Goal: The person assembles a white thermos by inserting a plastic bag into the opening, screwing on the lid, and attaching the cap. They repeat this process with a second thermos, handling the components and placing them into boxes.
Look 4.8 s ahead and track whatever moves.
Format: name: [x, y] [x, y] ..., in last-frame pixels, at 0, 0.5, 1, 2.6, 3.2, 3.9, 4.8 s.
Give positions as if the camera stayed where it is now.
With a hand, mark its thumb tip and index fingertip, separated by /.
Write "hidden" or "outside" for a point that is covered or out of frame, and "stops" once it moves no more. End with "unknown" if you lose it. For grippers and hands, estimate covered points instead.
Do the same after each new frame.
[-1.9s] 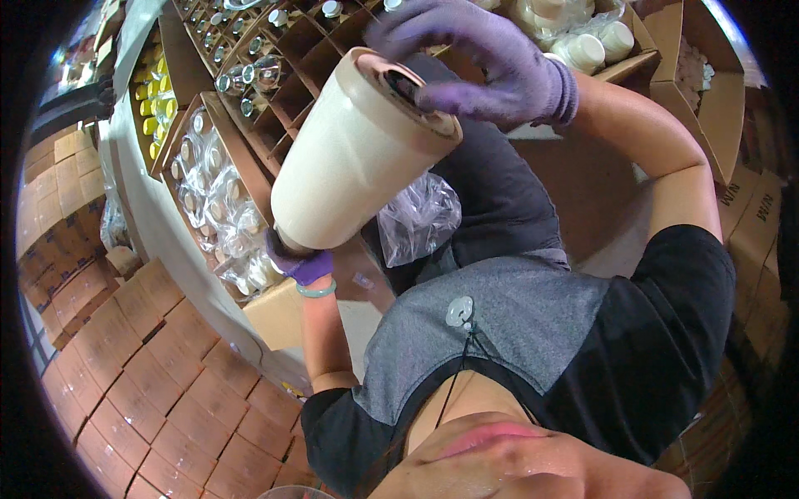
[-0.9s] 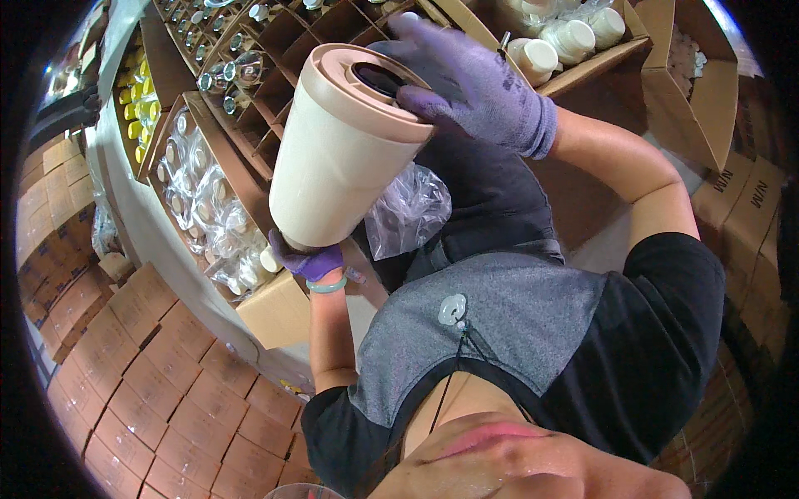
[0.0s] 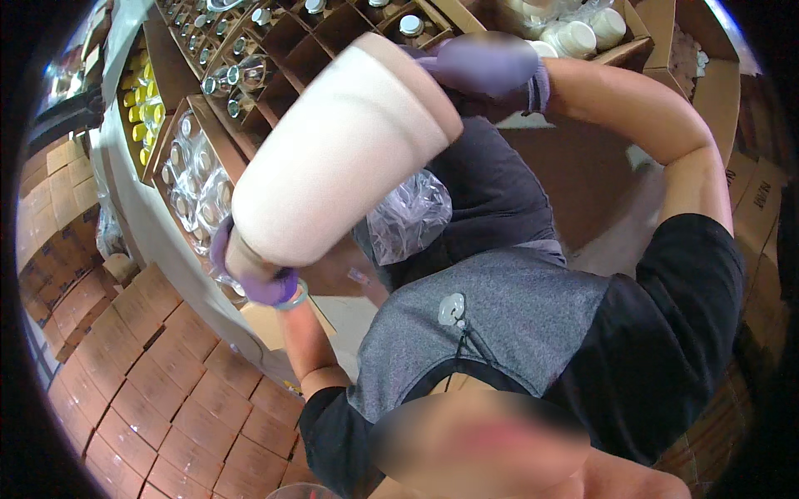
cream thermos with pinkish cap and base: [335, 162] [323, 188] [343, 185] [370, 216] [319, 199] outside [486, 10]
clear plastic bag: [408, 217] [408, 217] [408, 217] [407, 184] [307, 244] outside outside
left hand: [240, 244]/[223, 230] [241, 266]/[206, 249] [249, 270]/[238, 250] [316, 289]/[265, 260] [345, 305]/[350, 279] [267, 221]/[223, 189] [295, 207]/[271, 171]
right hand: [431, 112]/[398, 85] [414, 140]/[394, 112] [440, 155]/[408, 94] [377, 167]/[370, 150] [367, 347]/[295, 328] outside outside

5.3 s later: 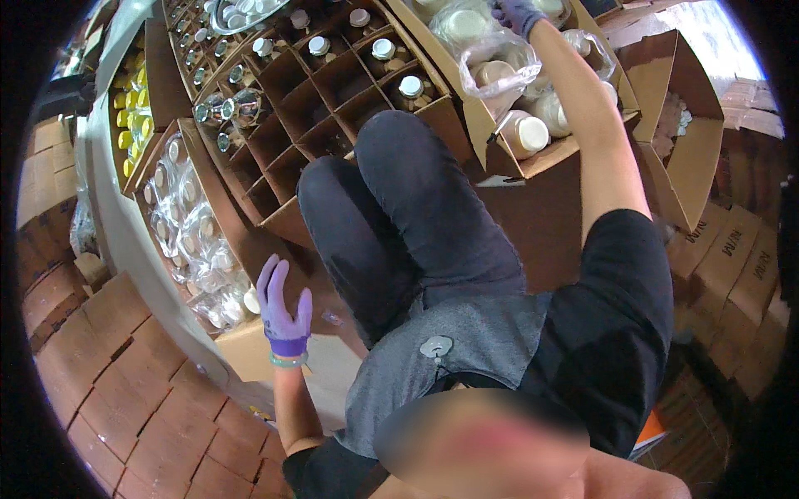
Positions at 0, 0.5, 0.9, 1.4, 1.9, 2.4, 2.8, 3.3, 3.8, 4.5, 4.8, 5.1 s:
white thermos shell with handle: hidden [405, 74] [370, 156] [359, 148] [369, 242] [324, 225] [253, 211] [328, 228] [340, 226] [418, 269] stops
clear plastic bag: hidden [411, 28] [345, 141] [438, 193] [460, 208] [386, 166] [397, 223] [463, 187] stops
round cream screw-on thermos base: hidden hidden hidden hidden hidden hidden [295, 121] [387, 196] [417, 195] [394, 106] [306, 223] [305, 215]
left hand: [304, 290]/[286, 262] [393, 184]/[298, 130] [359, 328]/[248, 290] [290, 294]/[262, 263] [307, 366]/[279, 360] [279, 327]/[235, 310] [229, 338]/[201, 320] [241, 291]/[255, 269] [236, 288]/[257, 261] [288, 292]/[294, 268] [313, 268]/[290, 235] [292, 259]/[262, 213]
right hand: outside/[489, 0] [448, 76]/outside [379, 183]/[347, 102] [389, 174]/[379, 155] [343, 237]/[340, 207] [368, 188]/[353, 167] [410, 237]/[397, 234] [429, 266]/[316, 160] [455, 273]/[348, 161] [420, 225]/[359, 29] [348, 309]/[241, 274] [350, 293]/[229, 239]

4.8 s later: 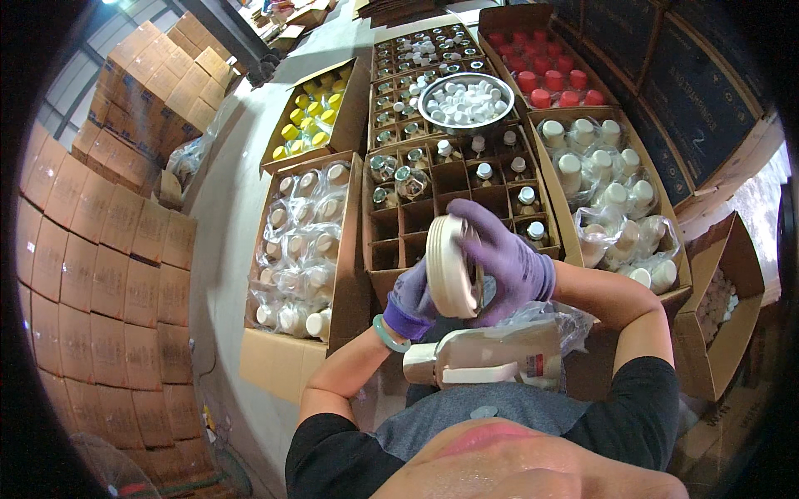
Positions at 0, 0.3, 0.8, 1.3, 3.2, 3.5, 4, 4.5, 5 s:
round cream screw-on thermos base: [454, 266] [459, 259] [477, 259] [502, 190] [498, 209] stops
silver glass thermos liner: hidden hidden hidden hidden [422, 185] [453, 180] [464, 184] [538, 208] [549, 226]
left hand: [454, 288]/[456, 256] [450, 270]/[447, 233] [456, 275]/[459, 237] [451, 250]/[462, 232] [380, 201]/[393, 197] [405, 190]/[386, 172] [437, 194]/[401, 155] [476, 160]/[469, 137] [453, 115]/[443, 105]
right hand: [478, 313]/[452, 235] [479, 309]/[472, 208] [502, 290]/[468, 204] [509, 195]/[506, 160] [446, 175]/[450, 137] [503, 184]/[497, 176] [515, 180]/[505, 172] [573, 197]/[552, 205] [581, 227]/[567, 229]

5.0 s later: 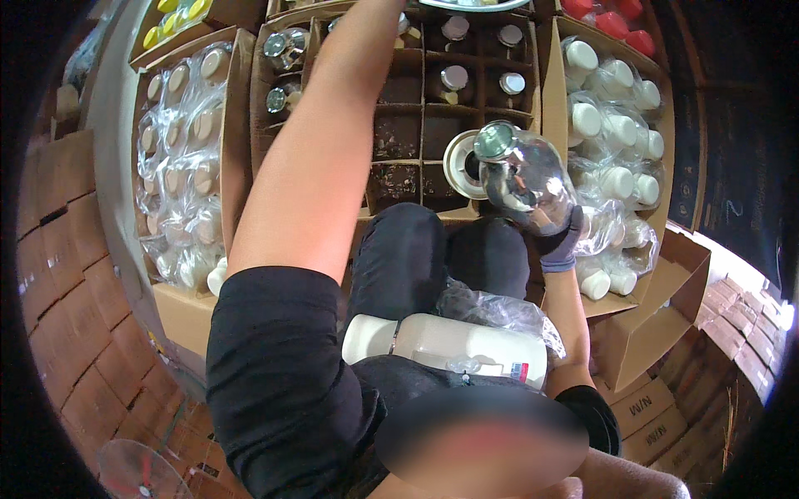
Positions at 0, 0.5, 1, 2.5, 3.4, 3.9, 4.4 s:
white thermos shell with handle: [449, 349] [449, 349] [449, 349] [449, 349] [449, 349] [444, 355] [374, 289]
silver glass thermos liner: [524, 178] [518, 170] [521, 168] [466, 383] [452, 390] [561, 284] [543, 317]
small white liner mouth seal: hidden hidden hidden [301, 374] [332, 427] [481, 219] hidden
left hand: outside outside outside [251, 405]/[265, 322] [318, 434]/[318, 406] [369, 405]/[370, 366] [305, 375]/[293, 319]
right hand: [569, 208]/[546, 189] [575, 202]/[542, 182] [574, 204]/[536, 182] [548, 381]/[609, 298] [541, 360]/[581, 318] [612, 344]/[596, 305] [590, 358]/[609, 306]

